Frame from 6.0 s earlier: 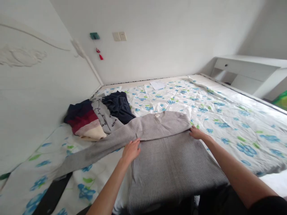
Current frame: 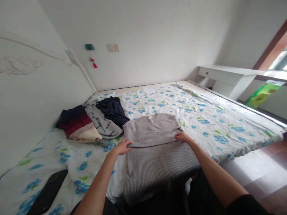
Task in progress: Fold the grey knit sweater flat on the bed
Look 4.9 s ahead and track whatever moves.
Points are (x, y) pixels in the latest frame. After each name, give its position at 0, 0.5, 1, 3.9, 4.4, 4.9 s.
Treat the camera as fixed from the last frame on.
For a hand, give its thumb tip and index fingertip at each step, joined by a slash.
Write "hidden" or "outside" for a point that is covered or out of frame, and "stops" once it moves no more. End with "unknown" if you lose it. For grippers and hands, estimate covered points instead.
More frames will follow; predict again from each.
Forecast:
left hand: (130, 149)/(131, 144) (128, 147)/(131, 145) (132, 146)/(134, 142) (132, 147)/(129, 148) (128, 157)/(124, 158) (123, 178)/(118, 175)
right hand: (174, 136)/(174, 137) (174, 118)/(171, 115) (180, 126)/(179, 124) unknown

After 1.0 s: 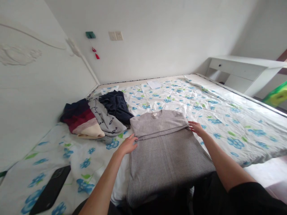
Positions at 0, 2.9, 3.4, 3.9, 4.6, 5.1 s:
left hand: (136, 145)/(138, 140) (136, 146)/(133, 147) (132, 157)/(127, 159) (127, 180)/(122, 176) (134, 144)/(129, 147) (132, 135)/(130, 135)

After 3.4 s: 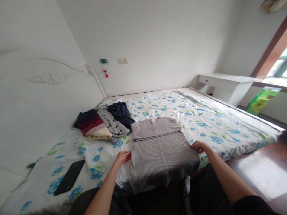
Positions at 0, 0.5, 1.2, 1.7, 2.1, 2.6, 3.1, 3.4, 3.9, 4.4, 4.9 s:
grey knit sweater: (160, 146) (159, 147) (160, 145) (159, 144) (159, 144) (157, 140) (160, 154) (160, 156) (158, 149) (157, 149) (155, 148)
left hand: (134, 151)/(131, 152) (130, 168)/(126, 165) (136, 142)/(132, 145) (134, 136)/(133, 136) (139, 132)/(137, 132) (132, 122)/(129, 121) (128, 152)/(130, 153) (135, 143)/(133, 144) (136, 132)/(133, 131) (143, 134)/(141, 129) (134, 145)/(136, 145)
right hand: (187, 148)/(192, 148) (188, 149)/(191, 148) (180, 135)/(184, 137) (179, 129)/(179, 130) (175, 127)/(177, 127) (175, 117)/(176, 116) (184, 142)/(184, 141) (183, 135)/(186, 138) (176, 128)/(178, 130) (172, 128)/(175, 125) (181, 137)/(181, 136)

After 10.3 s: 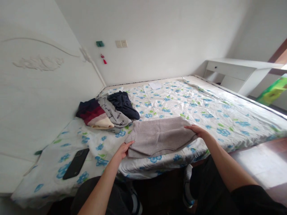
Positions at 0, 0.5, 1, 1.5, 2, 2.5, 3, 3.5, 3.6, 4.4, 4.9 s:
grey knit sweater: (161, 137) (162, 126) (162, 136) (162, 135) (161, 136) stops
right hand: (183, 127)/(184, 128) (191, 110)/(188, 112) (194, 131)/(194, 128) (184, 128)/(186, 122) (184, 123)/(186, 121) (178, 118)/(178, 119) (180, 116)/(180, 117) (178, 117)/(179, 117) (179, 117)/(179, 117) (156, 122)/(154, 116) (166, 124)/(166, 120)

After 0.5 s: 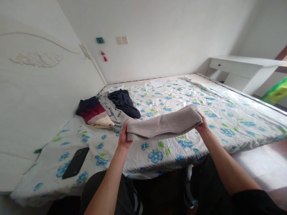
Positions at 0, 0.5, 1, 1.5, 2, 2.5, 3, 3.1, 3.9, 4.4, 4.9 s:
grey knit sweater: (163, 125) (164, 135) (163, 135) (163, 136) (162, 136) (163, 138) (163, 137) (163, 136) (163, 138) stops
right hand: (194, 110)/(191, 111) (197, 131)/(196, 128) (186, 128)/(188, 121) (186, 122)/(188, 120) (180, 117)/(180, 118) (182, 116)/(182, 116) (180, 116)/(181, 116) (181, 116)/(181, 116) (157, 121)/(156, 115) (168, 123)/(168, 119) (179, 115)/(183, 112)

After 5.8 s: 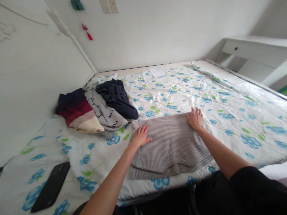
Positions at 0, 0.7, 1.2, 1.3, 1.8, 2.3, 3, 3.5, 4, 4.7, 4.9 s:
right hand: (186, 114)/(191, 108) (179, 119)/(181, 114) (188, 117)/(193, 111) (189, 117)/(194, 113) (191, 118)/(194, 119) (200, 136)/(197, 128) (201, 157)/(197, 156) (216, 149)/(215, 146) (208, 149)/(215, 153) (211, 150)/(215, 150) (211, 141)/(215, 135)

